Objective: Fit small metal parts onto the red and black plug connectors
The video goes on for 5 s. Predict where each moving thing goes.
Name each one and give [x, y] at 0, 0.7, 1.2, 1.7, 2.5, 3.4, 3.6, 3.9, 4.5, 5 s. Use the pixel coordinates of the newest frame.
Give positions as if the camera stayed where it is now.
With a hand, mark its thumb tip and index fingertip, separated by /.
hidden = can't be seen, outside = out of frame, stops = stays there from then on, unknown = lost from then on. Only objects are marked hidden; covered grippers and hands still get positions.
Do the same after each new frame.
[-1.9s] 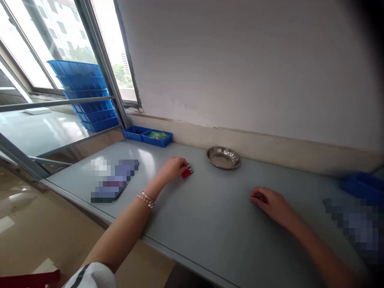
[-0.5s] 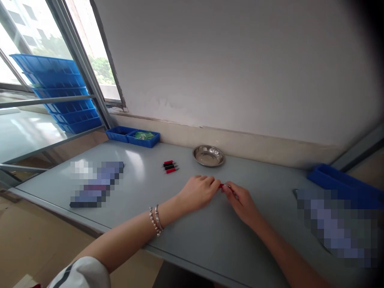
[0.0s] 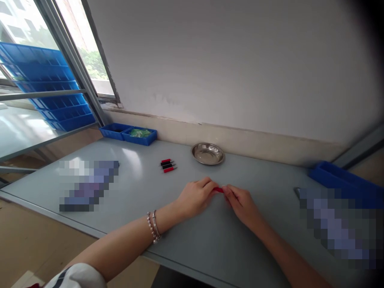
red plug connector: [218, 190] [218, 190] [218, 189] [219, 188] [204, 188] [217, 193] [213, 185] [173, 153] [169, 159] [164, 158]
left hand: [216, 191]/[217, 189] [215, 192]/[219, 190] [216, 192]/[219, 189] [214, 187]/[219, 184] [208, 186]/[206, 195] [215, 193]/[218, 197] [209, 183]/[212, 185] [171, 154]/[172, 153] [166, 158]/[168, 159] [161, 157]/[162, 156]
right hand: [224, 187]/[229, 202] [226, 189]/[228, 197] [225, 187]/[230, 199] [227, 188]/[224, 188] [221, 193]/[221, 195] [222, 188]/[226, 192] [229, 184]/[232, 188] [234, 179]/[236, 184] stops

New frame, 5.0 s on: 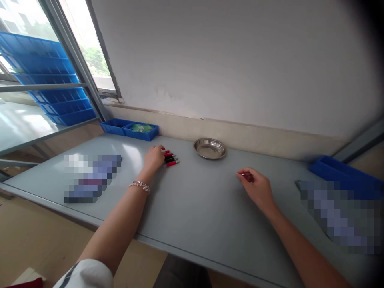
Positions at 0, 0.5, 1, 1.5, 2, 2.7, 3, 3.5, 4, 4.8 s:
red plug connector: [172, 163] [172, 163] [174, 162] [179, 158] [210, 180] [218, 180] stops
left hand: [163, 152]/[164, 151] [164, 152]/[164, 149] [172, 164]/[172, 162] [180, 160]/[177, 161] [210, 184]/[208, 182] [219, 184]/[218, 182] [218, 182]/[219, 182] [216, 183]/[220, 181] stops
right hand: [239, 174]/[238, 175] [238, 175]/[236, 176] [236, 179]/[238, 181] [239, 181]/[238, 181] [234, 177]/[236, 176] [225, 180]/[226, 189] [225, 181]/[224, 188] [225, 180]/[226, 191] [225, 182]/[224, 184] [226, 183]/[225, 185]

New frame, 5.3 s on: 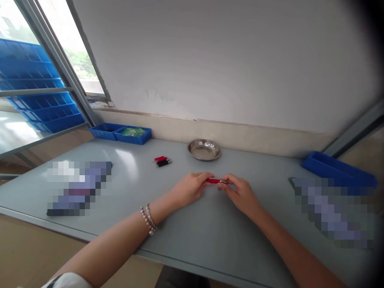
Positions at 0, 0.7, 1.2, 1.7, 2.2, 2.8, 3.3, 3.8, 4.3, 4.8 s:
red plug connector: [212, 181] [215, 184] [184, 149] [155, 150] [156, 157] stops
black plug connector: [163, 164] [163, 164] [163, 164] [163, 164] [163, 164] [163, 164] [163, 164] [165, 163] [167, 163] [216, 189]
left hand: [209, 184]/[214, 178] [214, 183]/[218, 182] [183, 152]/[184, 148] [154, 151]/[155, 151] [155, 157]/[157, 156] [156, 156]/[159, 157] [167, 161]/[164, 158] [163, 168]/[164, 164] [164, 165]/[164, 165] [216, 194]/[216, 193]
right hand: [220, 183]/[219, 187] [223, 183]/[222, 185] [250, 166]/[249, 162] [231, 173]/[230, 175] [230, 179]/[229, 179] [231, 179]/[230, 180] [230, 180]/[230, 181] [230, 181]/[230, 181] [230, 181]/[230, 181] [218, 184]/[223, 196]

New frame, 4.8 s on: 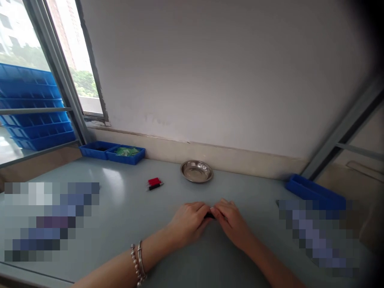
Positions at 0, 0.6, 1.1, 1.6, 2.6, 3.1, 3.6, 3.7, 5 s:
black plug connector: [209, 214] [207, 208] [206, 208] [206, 209] [208, 208] [204, 213] [201, 217] [200, 216] [159, 171]
left hand: [210, 220]/[210, 219] [206, 211]/[210, 209] [205, 211]/[209, 209] [205, 212]/[208, 208] [206, 211]/[210, 209] [205, 208]/[209, 211] [203, 211]/[202, 215] [202, 211]/[199, 214] [157, 173]/[158, 171]
right hand: [212, 209]/[217, 223] [213, 208]/[216, 218] [212, 207]/[215, 218] [213, 210]/[212, 212] [214, 210]/[215, 213] [213, 213]/[212, 217] [211, 218]/[210, 222] [211, 219]/[210, 223] [225, 198]/[223, 198]

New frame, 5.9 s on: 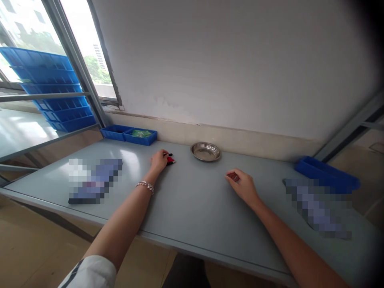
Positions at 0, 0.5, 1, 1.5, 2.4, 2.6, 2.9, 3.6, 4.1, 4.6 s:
black plug connector: [170, 163] [170, 163] [170, 163] [170, 163] [173, 170] [178, 166] [178, 165] [199, 166] [214, 182] [215, 181]
left hand: [167, 155]/[168, 155] [168, 155]/[169, 156] [169, 157]/[169, 158] [167, 158]/[169, 159] [180, 162]/[177, 161] [182, 169]/[180, 165] [179, 170]/[178, 167] [201, 169]/[199, 168] [217, 190]/[213, 183] [215, 186]/[211, 184]
right hand: [227, 176]/[227, 176] [229, 175]/[228, 174] [227, 179]/[227, 179] [229, 179]/[228, 180] [232, 180]/[229, 181] [232, 180]/[229, 181] [229, 181]/[229, 180] [223, 175]/[221, 175] [219, 179]/[224, 191] [219, 179]/[226, 190]

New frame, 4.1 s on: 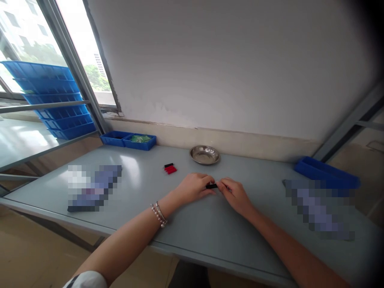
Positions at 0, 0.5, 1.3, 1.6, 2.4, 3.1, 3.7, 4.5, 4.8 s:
black plug connector: [211, 186] [213, 185] [214, 185] [213, 183] [212, 183] [213, 183] [171, 152] [168, 161] [169, 163]
left hand: [216, 193]/[212, 186] [214, 190]/[211, 188] [212, 188]/[210, 188] [213, 186]/[211, 185] [214, 188]/[212, 186] [213, 186]/[211, 185] [169, 155]/[170, 154] [165, 161]/[167, 162] [165, 162]/[167, 164]
right hand: [218, 183]/[223, 195] [218, 182]/[225, 193] [218, 184]/[221, 192] [219, 182]/[225, 192] [219, 183]/[220, 189] [220, 182]/[221, 185] [225, 180]/[223, 182] [231, 173]/[227, 173] [225, 178]/[224, 180]

